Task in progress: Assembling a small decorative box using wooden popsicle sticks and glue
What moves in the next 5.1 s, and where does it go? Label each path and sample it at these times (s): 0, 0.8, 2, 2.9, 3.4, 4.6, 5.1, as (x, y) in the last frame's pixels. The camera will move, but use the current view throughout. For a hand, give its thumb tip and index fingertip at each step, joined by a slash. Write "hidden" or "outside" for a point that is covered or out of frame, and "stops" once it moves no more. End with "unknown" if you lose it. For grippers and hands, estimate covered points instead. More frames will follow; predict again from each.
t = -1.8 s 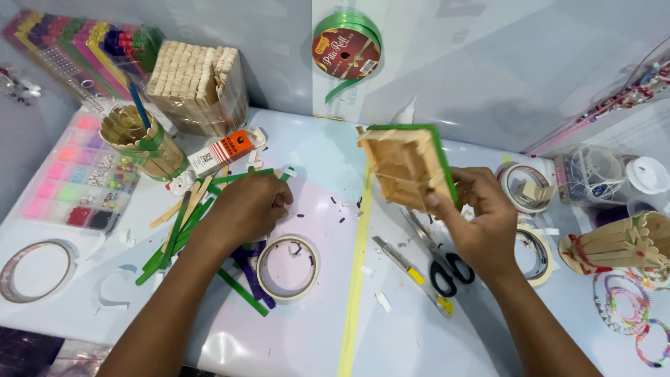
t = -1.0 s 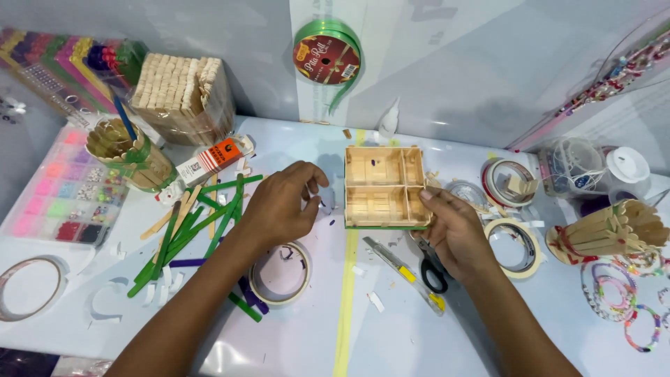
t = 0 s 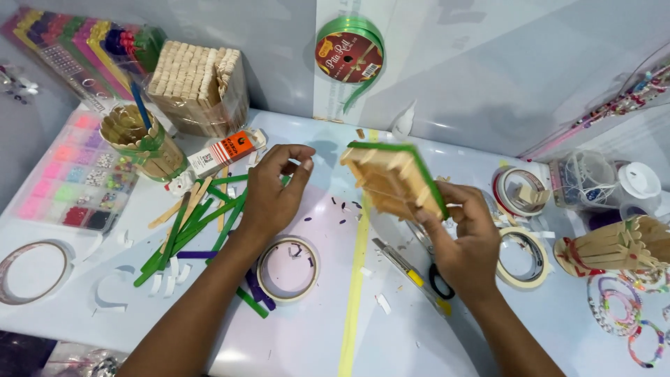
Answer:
wooden popsicle-stick box with green trim: (394, 181) (368, 206) (407, 186) (402, 190) (391, 200) (388, 203) (385, 206)
left hand: (306, 161)/(311, 152) (350, 191)/(350, 184) (327, 198)/(329, 195) (323, 207)/(334, 188) (365, 234)/(372, 210) (363, 233)/(364, 199) (353, 213)/(355, 214)
right hand: (419, 213)/(438, 185) (403, 220)/(405, 198) (448, 197)/(438, 198) (443, 198)/(432, 199) (429, 204)/(418, 210) (414, 229)/(424, 192) (410, 230)/(416, 196)

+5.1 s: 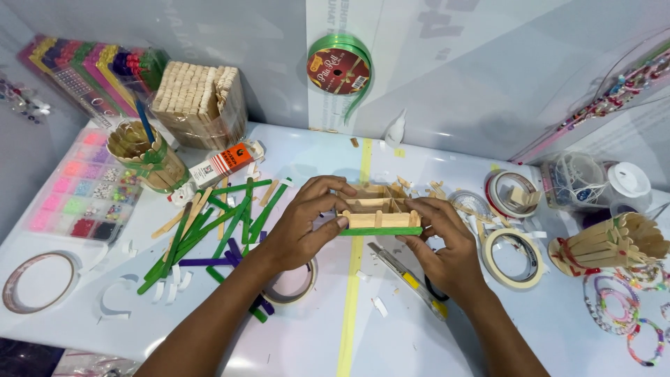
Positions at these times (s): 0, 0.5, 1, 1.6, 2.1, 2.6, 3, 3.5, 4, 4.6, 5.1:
wooden popsicle-stick box with green trim: (379, 210) (372, 197) (326, 168) stops
yellow utility knife: (409, 280) (409, 280) (409, 280) (409, 280) (409, 280) (409, 280) (409, 280) (409, 280) (409, 280) (409, 280) (403, 264)
tiny purple stick piece with white tape: hidden hidden hidden hidden hidden (376, 230) (372, 234) (371, 234) (371, 233) (383, 256) (378, 251)
left hand: (347, 217)/(350, 219) (344, 213)/(343, 210) (310, 186)/(310, 185) (314, 197)/(317, 194) (328, 199)/(339, 193) (369, 232)/(374, 229) (368, 236)/(370, 237) (339, 240)/(341, 241) (362, 229)/(371, 239) (379, 255)/(380, 265) (370, 256)/(375, 260)
right hand: (403, 233)/(408, 200) (396, 218)/(399, 187) (365, 187)/(380, 149) (346, 221)/(344, 217) (372, 222)/(368, 221) (381, 240)/(377, 231) (381, 242)/(375, 229) (382, 242)/(377, 227) (380, 241)/(378, 229) (399, 257)/(401, 251) (382, 265)/(391, 264)

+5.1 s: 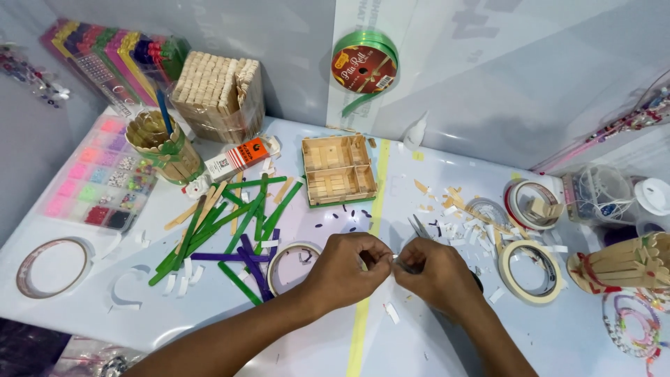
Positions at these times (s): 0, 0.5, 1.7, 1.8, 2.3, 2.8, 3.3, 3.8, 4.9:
yellow utility knife: (417, 271) (413, 254) (412, 261) (413, 261) (426, 252) (417, 256) (418, 257) (427, 271) (411, 258)
tiny purple stick piece with white tape: (394, 258) (382, 231) (388, 241) (389, 241) (394, 252) (392, 248) (389, 249) (393, 251) (386, 237)
left hand: (385, 262)/(390, 266) (377, 235)/(382, 241) (385, 242)/(389, 247) (384, 242)/(389, 246) (388, 257)/(392, 257) (393, 245)/(395, 249) (390, 252)/(389, 256) (393, 253)/(394, 254) (383, 236)/(387, 237)
right hand: (396, 271)/(404, 270) (400, 247)/(399, 241) (397, 253)/(393, 237) (398, 253)/(393, 237) (404, 249)/(400, 251) (393, 252)/(390, 257) (390, 255)/(391, 255) (393, 255)/(398, 253) (398, 251)/(389, 229)

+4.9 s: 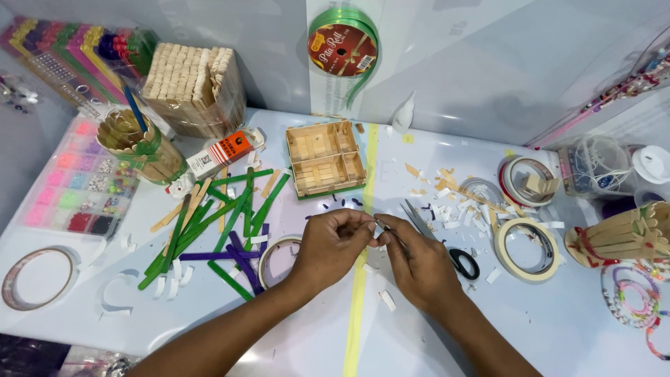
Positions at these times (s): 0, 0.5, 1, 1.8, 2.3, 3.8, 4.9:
yellow utility knife: (402, 246) (407, 246) (413, 246) (416, 244) (421, 242) (425, 265) (426, 266)
tiny purple stick piece with white tape: (376, 225) (377, 224) (378, 227) (382, 228) (386, 230) (391, 238) (390, 235)
left hand: (373, 225)/(377, 225) (372, 226)/(376, 228) (372, 229)/(379, 229) (376, 231)/(376, 234) (386, 238)/(390, 238) stops
right hand: (389, 239)/(379, 217) (396, 238)/(381, 218) (399, 233)/(383, 224) (394, 233)/(388, 226) (394, 231)/(387, 232) (397, 248)/(397, 223) (399, 244)/(396, 222)

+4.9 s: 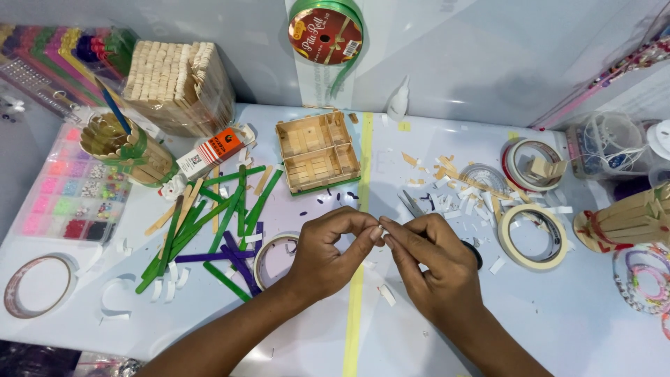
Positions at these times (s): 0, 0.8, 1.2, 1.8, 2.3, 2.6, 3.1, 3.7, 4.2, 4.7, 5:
yellow utility knife: (419, 262) (427, 242) (429, 260) (420, 253) (421, 254) (425, 251) hidden hidden (414, 267) (413, 267) (422, 270)
left hand: (379, 231)/(379, 236) (376, 226)/(379, 232) (375, 229)/(382, 231) (376, 228)/(378, 231) (377, 231)/(379, 230) (375, 232)/(380, 230) (376, 227)/(383, 219) (381, 235)/(385, 219) (388, 238)/(388, 223) (384, 239)/(383, 224) (380, 237)/(378, 219)
right hand: (391, 239)/(386, 217) (400, 232)/(398, 213) (402, 232)/(396, 230) (390, 232)/(391, 223) (391, 230)/(391, 227) (395, 224)/(390, 226) (389, 229)/(382, 228) (392, 232)/(384, 235) (390, 230)/(385, 236) (388, 231)/(386, 240) (397, 224)/(394, 234)

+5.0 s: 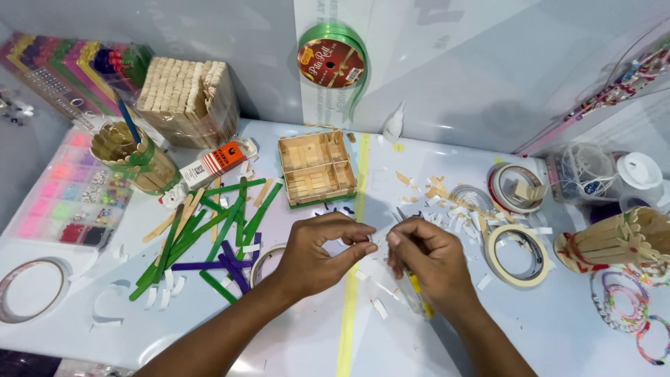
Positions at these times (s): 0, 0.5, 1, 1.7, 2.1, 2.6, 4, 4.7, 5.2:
yellow utility knife: (414, 282) (439, 255) hidden hidden hidden hidden (441, 273) stops
left hand: (376, 248)/(374, 231) (363, 241)/(368, 224) (373, 250)/(385, 240) (375, 248)/(388, 248) (376, 245)/(382, 245) (376, 243)/(379, 249) (305, 188)/(314, 191) (300, 185)/(311, 192) (299, 181)/(309, 188)
right hand: (391, 238)/(388, 247) (403, 225)/(400, 216) (385, 248)/(388, 239) (389, 239)/(386, 242) (389, 236)/(383, 244) (385, 243)/(382, 241) (332, 195)/(330, 193) (320, 186)/(318, 187) (320, 187)/(320, 183)

